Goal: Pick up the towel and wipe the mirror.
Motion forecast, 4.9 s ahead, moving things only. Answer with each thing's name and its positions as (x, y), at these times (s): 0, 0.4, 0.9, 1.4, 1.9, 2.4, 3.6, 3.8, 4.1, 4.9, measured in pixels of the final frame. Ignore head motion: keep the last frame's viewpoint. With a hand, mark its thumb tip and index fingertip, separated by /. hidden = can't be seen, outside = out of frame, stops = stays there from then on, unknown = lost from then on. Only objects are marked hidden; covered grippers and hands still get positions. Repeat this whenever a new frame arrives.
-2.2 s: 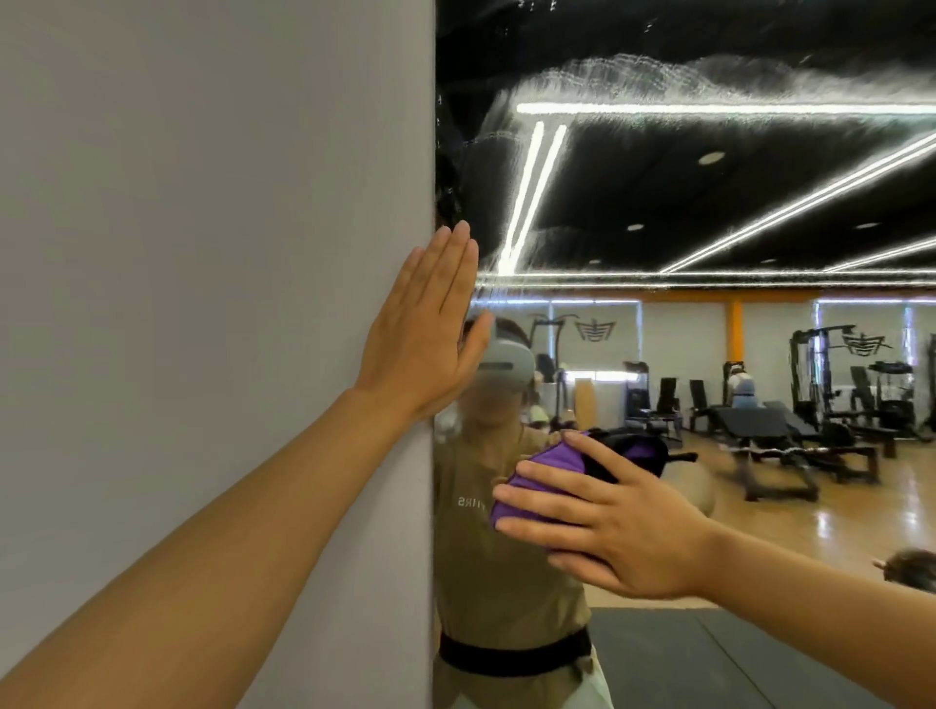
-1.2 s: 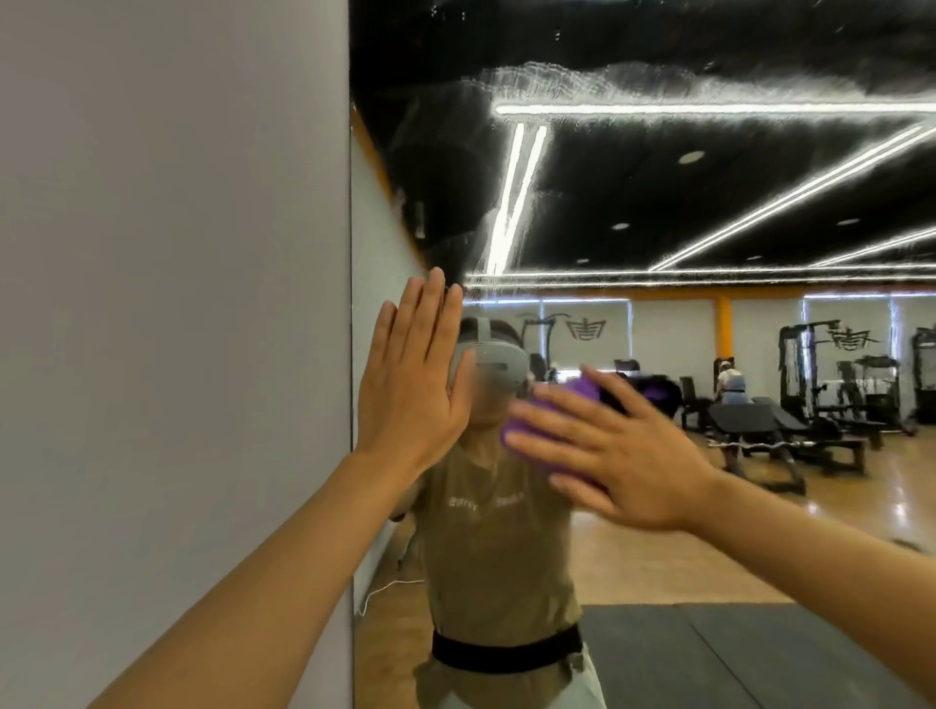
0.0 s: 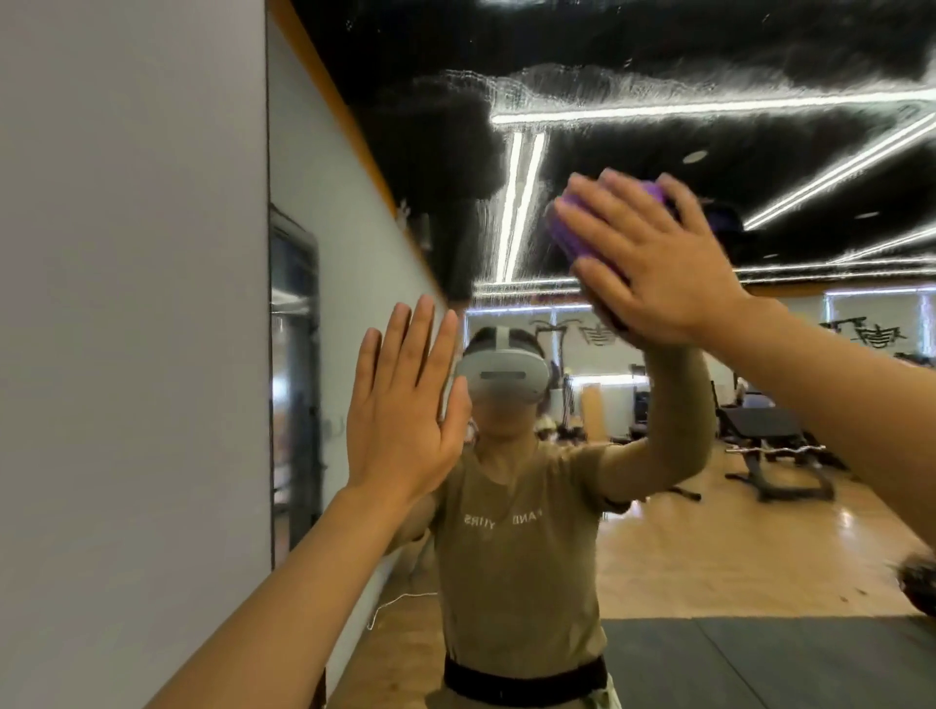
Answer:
purple towel: (608, 221) (605, 423) (648, 257) (674, 490) (740, 243) (767, 485) (871, 415) (887, 258) (909, 414) (899, 418)
left hand: (456, 374)/(442, 305) (462, 371)/(440, 304) (496, 370)/(445, 302) (514, 369)/(463, 301) (512, 374)/(477, 310) (531, 382)/(509, 319) (618, 390)/(583, 325) (625, 396)/(581, 328) (634, 401)/(583, 329) (633, 398)/(579, 328)
right hand: (581, 258)/(562, 200) (574, 481)/(542, 420) (620, 305)/(590, 251) (657, 544)/(617, 485) (701, 273)/(692, 209) (741, 539)/(712, 468) (818, 443)/(813, 372) (834, 275)/(856, 210) (849, 439)/(879, 367) (851, 443)/(859, 374)

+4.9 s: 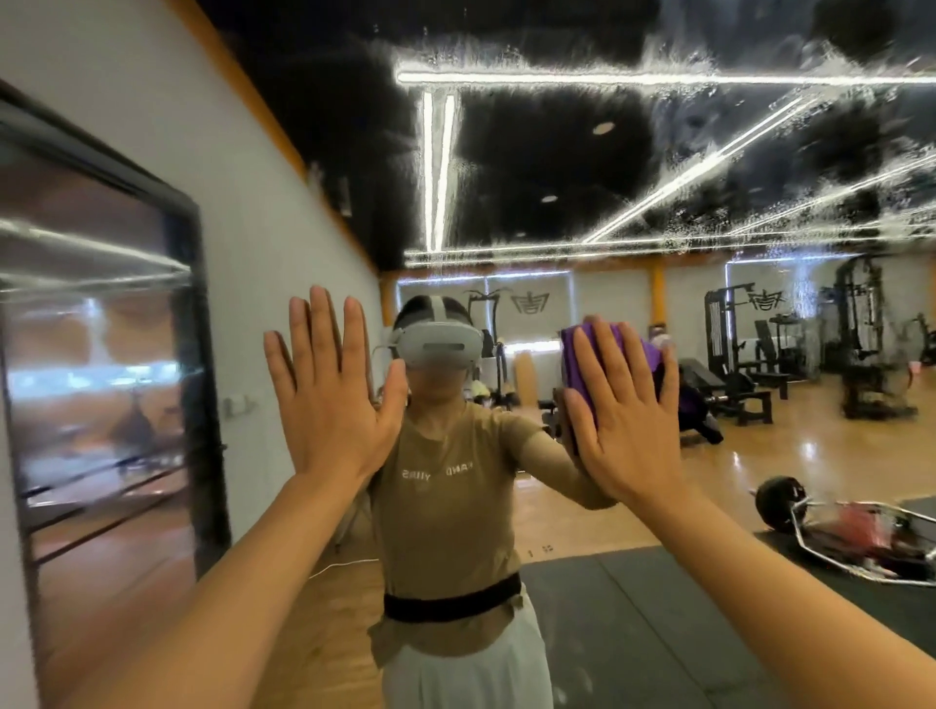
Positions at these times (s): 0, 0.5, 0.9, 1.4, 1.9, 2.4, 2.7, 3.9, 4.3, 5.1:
purple towel: (610, 364) (627, 461) (623, 435) (619, 519) (589, 492) (577, 432) (585, 349) (504, 584) (528, 314) (458, 467)
left hand: (394, 356)/(342, 292) (402, 373)/(376, 310) (412, 380)/(381, 315) (416, 385)/(380, 320) (415, 386)/(380, 323) (416, 387)/(380, 324) (413, 387)/(378, 322) (403, 412)/(383, 342) (401, 413)/(385, 343) (384, 415)/(382, 347)
right hand: (576, 387)/(587, 328) (591, 492)/(591, 428) (586, 466)/(597, 404) (585, 546)/(579, 482) (557, 530)/(554, 467) (555, 478)/(529, 421) (549, 383)/(554, 322) (500, 638)/(458, 599) (497, 344)/(490, 287) (451, 523)/(408, 484)

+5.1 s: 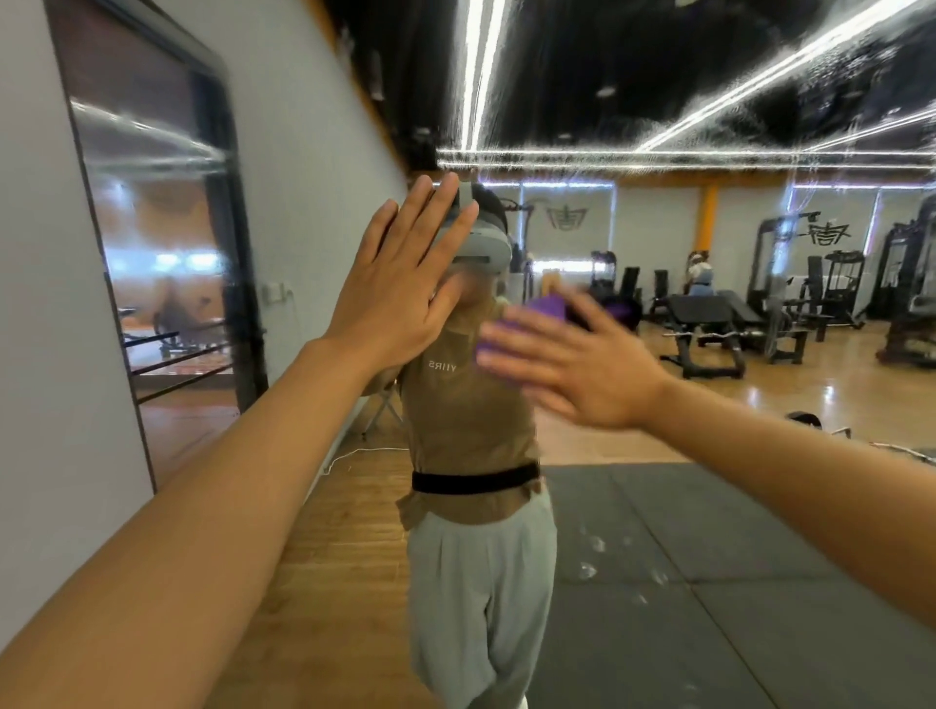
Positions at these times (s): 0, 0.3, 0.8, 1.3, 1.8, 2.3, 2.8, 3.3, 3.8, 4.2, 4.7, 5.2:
purple towel: (532, 327) (613, 172) (492, 475) (570, 171) (447, 425) (432, 292) (370, 379) (353, 304) (317, 353) (292, 199) (280, 389) (197, 329)
left hand: (464, 266)/(468, 191) (442, 280)/(447, 205) (396, 299)/(393, 226) (397, 303)/(394, 235) (328, 314)/(322, 242) (274, 344)/(271, 274) (239, 361)/(236, 297) (226, 358)/(227, 298) (190, 360)/(179, 297) (177, 355)/(168, 293) (127, 316)/(132, 249) (110, 244)/(124, 177)
right hand: (520, 380)/(480, 340) (575, 204)/(580, 136) (502, 520)/(456, 496) (523, 211)/(529, 142) (456, 472)/(412, 446) (397, 343)/(378, 280) (361, 427)/(323, 388) (325, 347)/(307, 288) (314, 403)/(268, 366) (260, 241)/(250, 173) (284, 440)/(234, 408) (186, 386)/(149, 337)

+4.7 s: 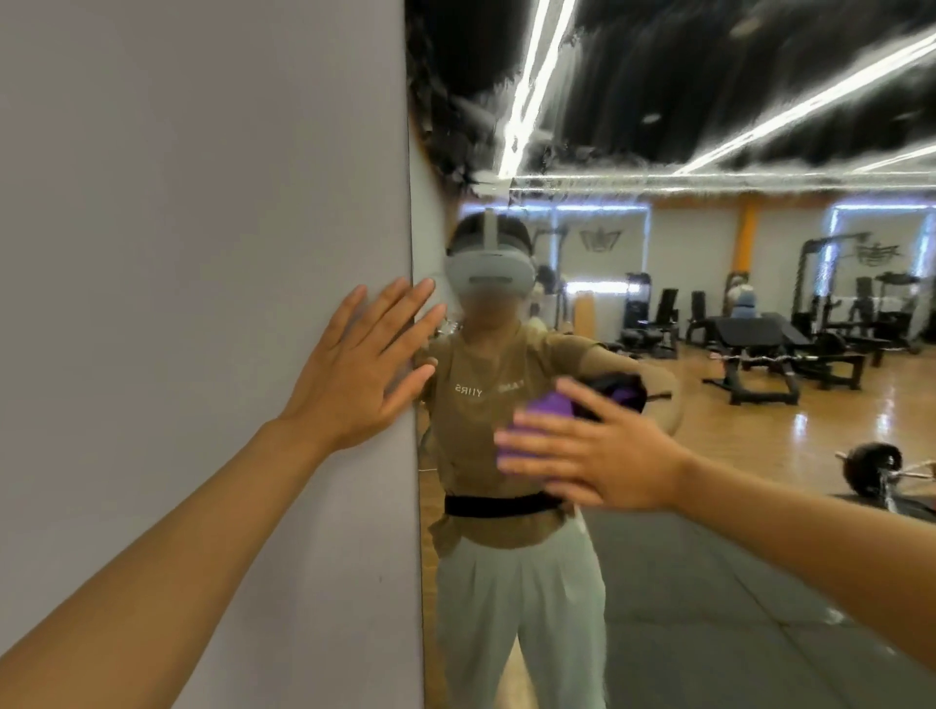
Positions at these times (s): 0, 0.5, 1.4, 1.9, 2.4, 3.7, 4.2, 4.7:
purple towel: (538, 424) (476, 366) (470, 401) (477, 278) (464, 445) (499, 440) (482, 532) (541, 408)
left hand: (428, 355)/(434, 293) (416, 288)/(432, 228) (411, 284)/(430, 227) (408, 283)/(425, 223) (406, 286)/(421, 222) (463, 369)/(447, 297) (463, 364)/(443, 296) (493, 382)/(444, 298)
right hand: (543, 473)/(497, 441) (465, 420)/(433, 373) (456, 450)/(425, 406) (447, 312)/(436, 253) (451, 495)/(418, 452) (484, 484)/(455, 443) (482, 585)/(440, 545) (524, 448)/(498, 401)

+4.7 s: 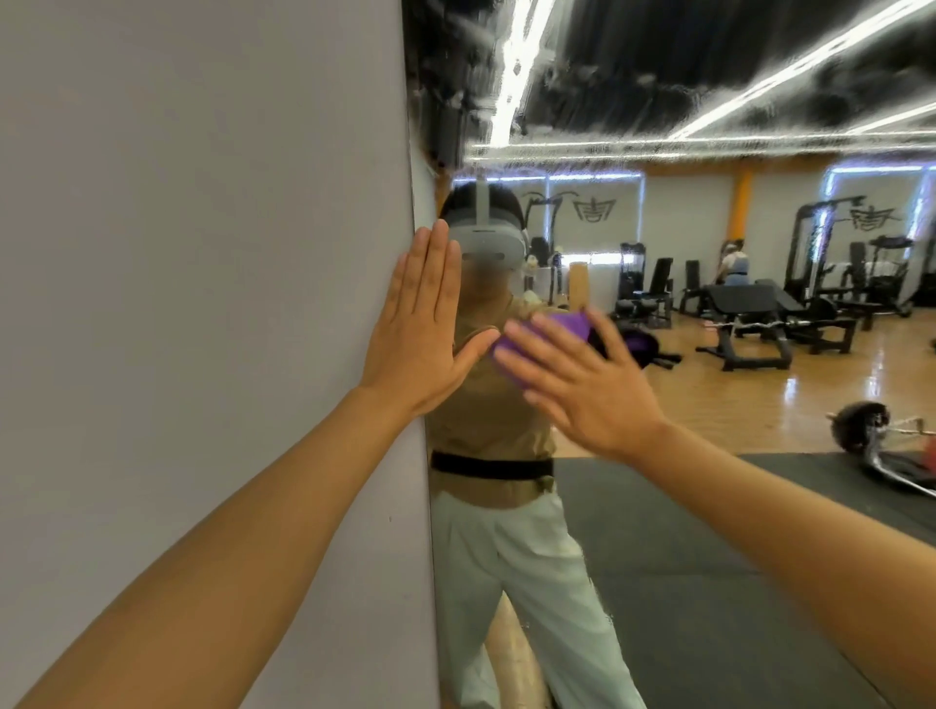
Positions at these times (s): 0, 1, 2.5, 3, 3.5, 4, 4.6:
purple towel: (544, 344) (632, 280) (697, 514) (805, 264) (767, 507) (886, 238) (839, 475)
left hand: (496, 318)/(445, 233) (495, 323)/(482, 260) (592, 336)/(521, 294) (600, 352)/(563, 297) (640, 356)/(589, 305) (658, 358)/(638, 308) (696, 366)/(661, 311)
right hand: (528, 384)/(501, 339) (604, 312)/(595, 256) (687, 549)/(659, 516) (761, 292)/(771, 232) (749, 541)/(728, 499) (842, 266)/(850, 204) (821, 510)/(801, 469)

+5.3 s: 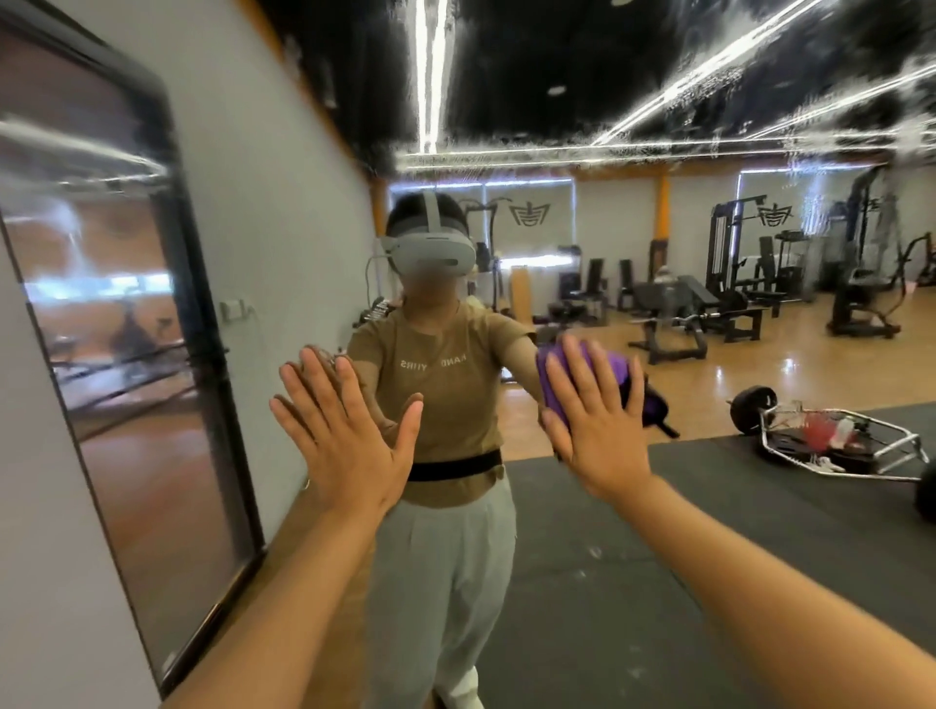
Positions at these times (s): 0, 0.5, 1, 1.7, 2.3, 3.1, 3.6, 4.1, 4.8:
purple towel: (585, 379) (609, 377) (629, 337) (651, 258) (628, 366) (634, 416) (644, 359) (643, 442) (638, 484)
left hand: (413, 398)/(329, 356) (413, 400)/(362, 355) (416, 401)/(377, 354) (416, 406)/(375, 356) (412, 406)/(378, 352) (474, 427)/(448, 383) (494, 444)/(465, 396) (506, 483)/(486, 428) (530, 518)/(501, 457)
right hand: (548, 402)/(557, 348) (569, 394)/(590, 339) (590, 345)/(639, 300) (610, 266)/(654, 218) (589, 378)/(613, 325) (600, 443)/(600, 392) (608, 379)/(613, 323) (606, 456)/(614, 407) (616, 498)/(615, 455)

